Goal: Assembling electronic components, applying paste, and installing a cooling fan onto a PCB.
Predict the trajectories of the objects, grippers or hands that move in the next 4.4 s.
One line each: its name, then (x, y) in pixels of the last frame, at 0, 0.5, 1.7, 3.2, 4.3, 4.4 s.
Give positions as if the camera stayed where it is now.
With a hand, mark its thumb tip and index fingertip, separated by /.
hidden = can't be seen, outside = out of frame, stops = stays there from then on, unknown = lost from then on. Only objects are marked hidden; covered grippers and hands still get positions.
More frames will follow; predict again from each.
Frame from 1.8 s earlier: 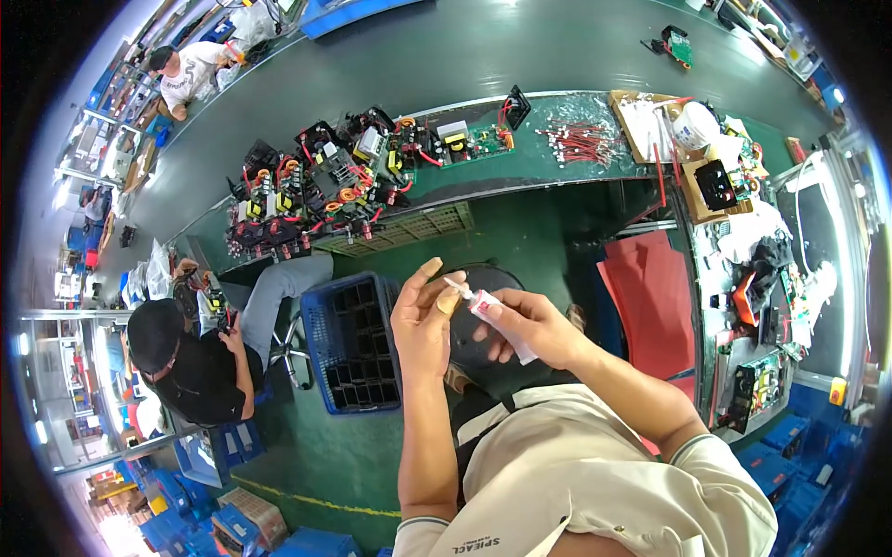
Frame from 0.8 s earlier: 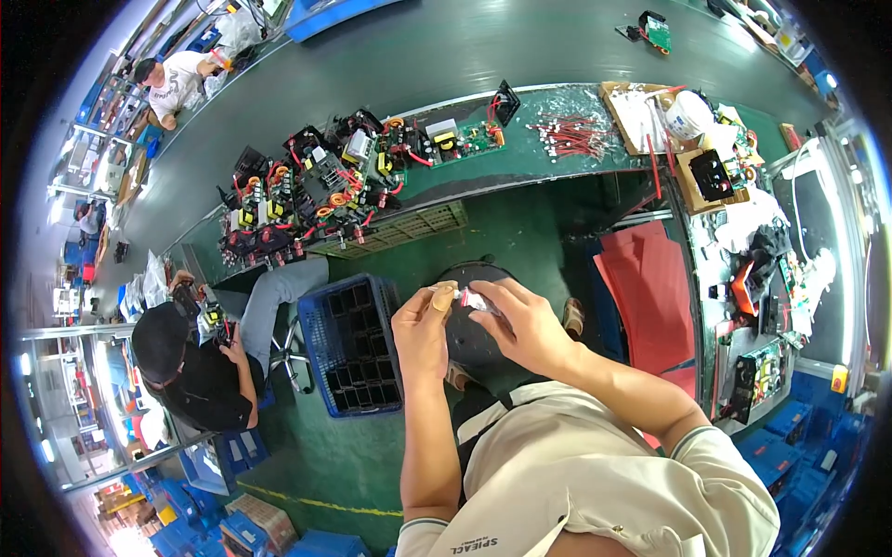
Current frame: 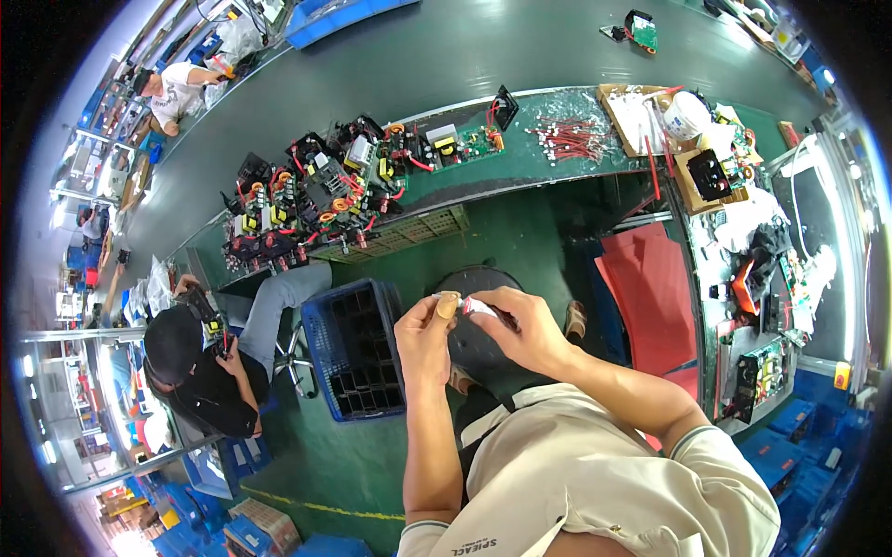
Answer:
white paste tube: (481, 309) (470, 308) (465, 300) (437, 291) (414, 270) (420, 273)
left hand: (450, 297)/(452, 295) (443, 295)/(451, 294) (444, 291)/(450, 293) (418, 283)/(430, 284) (405, 264)/(412, 272) (407, 267)/(414, 273)
right hand: (479, 318)/(476, 298) (482, 323)/(471, 294) (481, 312)/(466, 286) (440, 300)/(439, 292) (429, 289)/(418, 261) (427, 288)/(424, 266)

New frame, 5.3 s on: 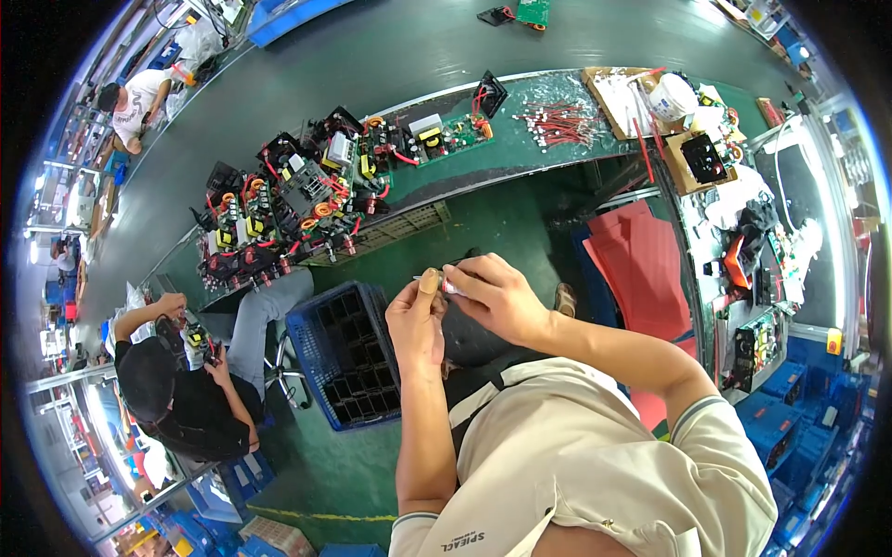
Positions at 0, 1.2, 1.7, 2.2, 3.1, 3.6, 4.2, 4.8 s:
white paste tube: (452, 285) (519, 128) (509, 130) stops
left hand: (429, 272)/(435, 280) (384, 214)/(422, 175) (595, 207)/(631, 217) (739, 182)/(751, 199) (762, 176)/(757, 175) (766, 180)/(759, 182) (766, 181)/(760, 184) (777, 183)/(766, 176)
right hand: (461, 298)/(449, 271) (509, 154)/(513, 148) (707, 276)/(705, 273) (754, 248)/(752, 250) (755, 241)/(756, 235) (758, 233)/(760, 230) stops

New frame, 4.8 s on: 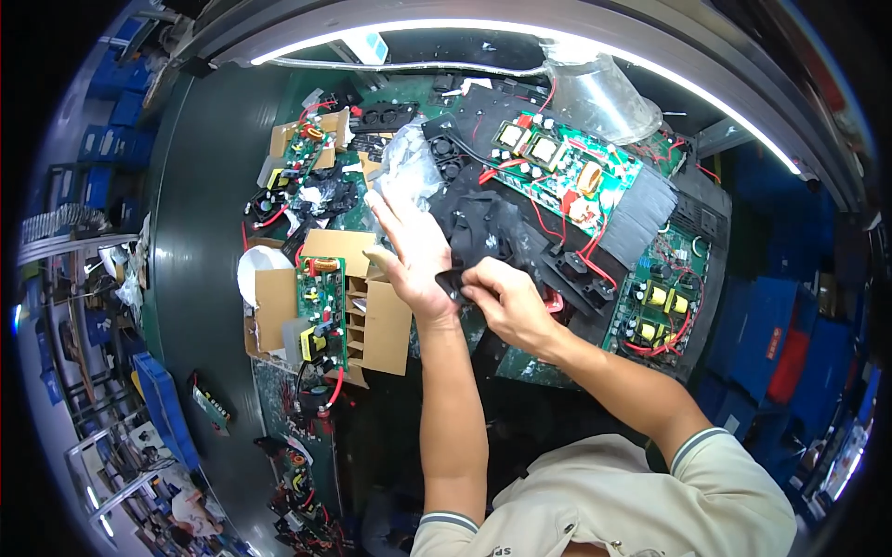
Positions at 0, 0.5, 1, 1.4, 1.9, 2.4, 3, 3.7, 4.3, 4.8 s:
black cloth rag: (481, 233) (473, 218) (482, 222) (473, 233) (451, 240) (453, 289) (453, 289) (453, 289) (453, 289) hidden
green solder-side circuit board with black end panels: (210, 405) (210, 405) (210, 405) (210, 405) (210, 405) (210, 405) (210, 405) (210, 405) (232, 443) (239, 456)
left hand: (358, 252)/(372, 188) (351, 282)/(375, 209) (402, 261)/(406, 190) (327, 314)/(362, 228) (375, 272)/(390, 221) (454, 490)/(444, 479) outside (250, 528)/(234, 523) (242, 441)/(222, 450) (243, 451)/(228, 467)
right hand: (468, 281)/(465, 274) (464, 250)/(463, 247) (479, 232)/(477, 229) (493, 219)/(492, 218) (449, 270)/(450, 258) (488, 319)/(480, 287) (433, 480)/(422, 480) (276, 458)/(270, 454) (321, 487)/(320, 477) (265, 534)/(258, 536)

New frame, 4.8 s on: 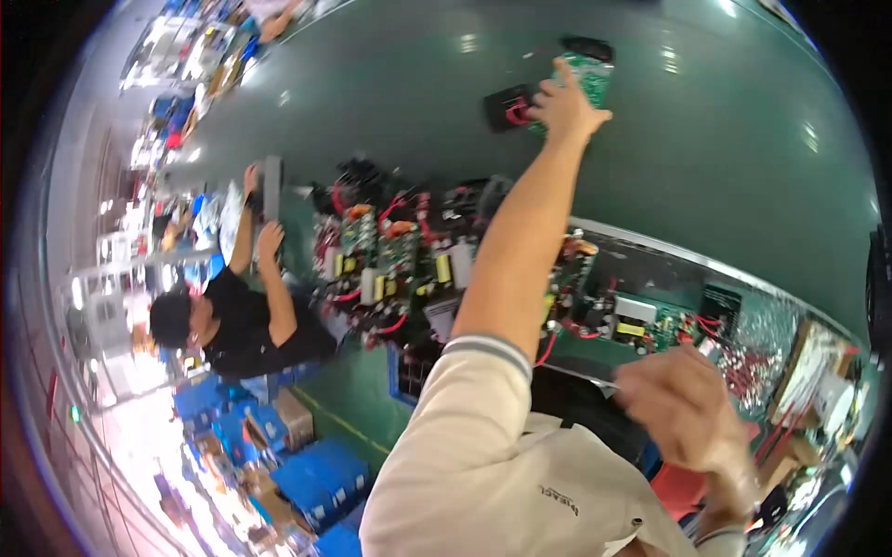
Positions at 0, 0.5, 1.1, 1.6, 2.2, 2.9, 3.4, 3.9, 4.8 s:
white paste tube: (713, 378) (713, 378) (713, 378) (712, 373) (711, 367) (726, 438) (739, 361) stops
circuit board with yellow transformer and wired black panel: (644, 327) (644, 327) (644, 327) (644, 327) (644, 327) (643, 314) (644, 307) (643, 333) (642, 325)
green solder-side circuit board with black end panels: (580, 86) (588, 139) (560, 196) stops
left hand: (619, 121)/(560, 60) (624, 150)/(595, 79) (423, 337)/(428, 237) unknown
right hand: (644, 421)/(639, 401) (674, 430)/(672, 422) (690, 435)/(696, 417) (670, 405)/(671, 391) (688, 390)/(706, 378) (670, 473)/(686, 465) (721, 381)/(732, 367) (685, 382)/(703, 367) (661, 495)/(658, 485)

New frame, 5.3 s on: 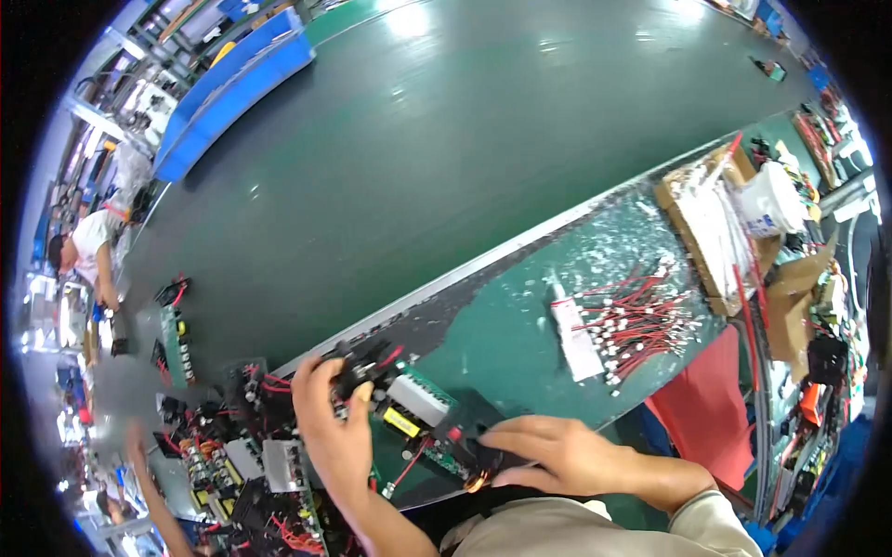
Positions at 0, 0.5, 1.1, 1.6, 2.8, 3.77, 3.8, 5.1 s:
circuit board with yellow transformer and wired black panel: (415, 422) (407, 424) (406, 425) (402, 428) (446, 457) (428, 454) (428, 454) (478, 437)
left hand: (364, 390)/(335, 365) (363, 395)/(339, 381) (347, 408)/(329, 399) (336, 410)/(325, 406) (357, 472)/(345, 479) (503, 449)/(510, 438) (503, 450)/(510, 439) (471, 426)/(463, 415)
right hand: (506, 472)/(497, 428) (574, 376)/(587, 326) (506, 474)/(486, 430) (497, 482)/(464, 454) (546, 348)/(544, 321) (530, 445)/(526, 433) (530, 446)/(526, 435) (513, 322)/(527, 307)

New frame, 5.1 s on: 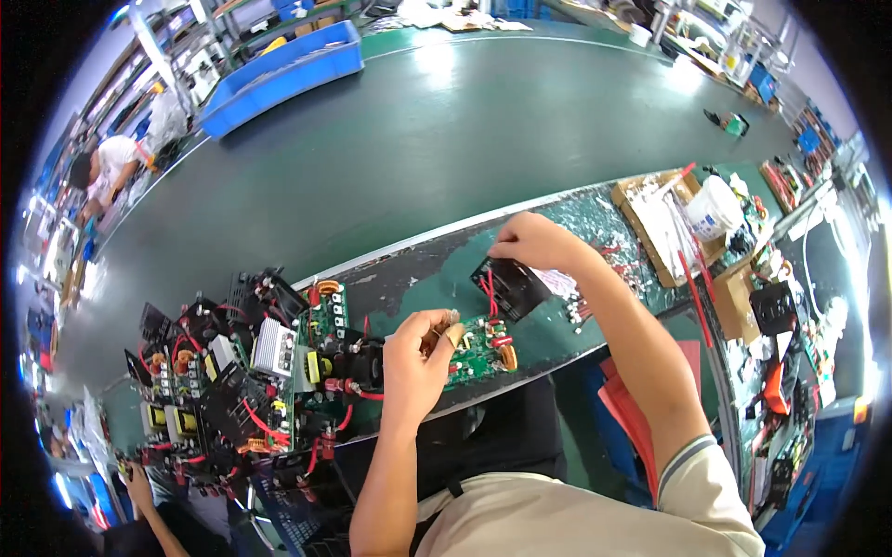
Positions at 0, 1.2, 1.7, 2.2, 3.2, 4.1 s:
circuit board with yellow transformer and wired black panel: (457, 355) (417, 361) (420, 358) (447, 357) (427, 362) (432, 354)
left hand: (455, 330)/(449, 318) (499, 333)/(496, 300) (485, 305)/(480, 294) (465, 306)/(462, 287) (229, 350)/(209, 311) (382, 349)/(353, 292)
right hand: (494, 257)/(505, 253) (512, 273)/(529, 290) (529, 318)/(488, 288) (512, 301)/(518, 275) (555, 311)/(544, 295) (553, 316)/(544, 301)

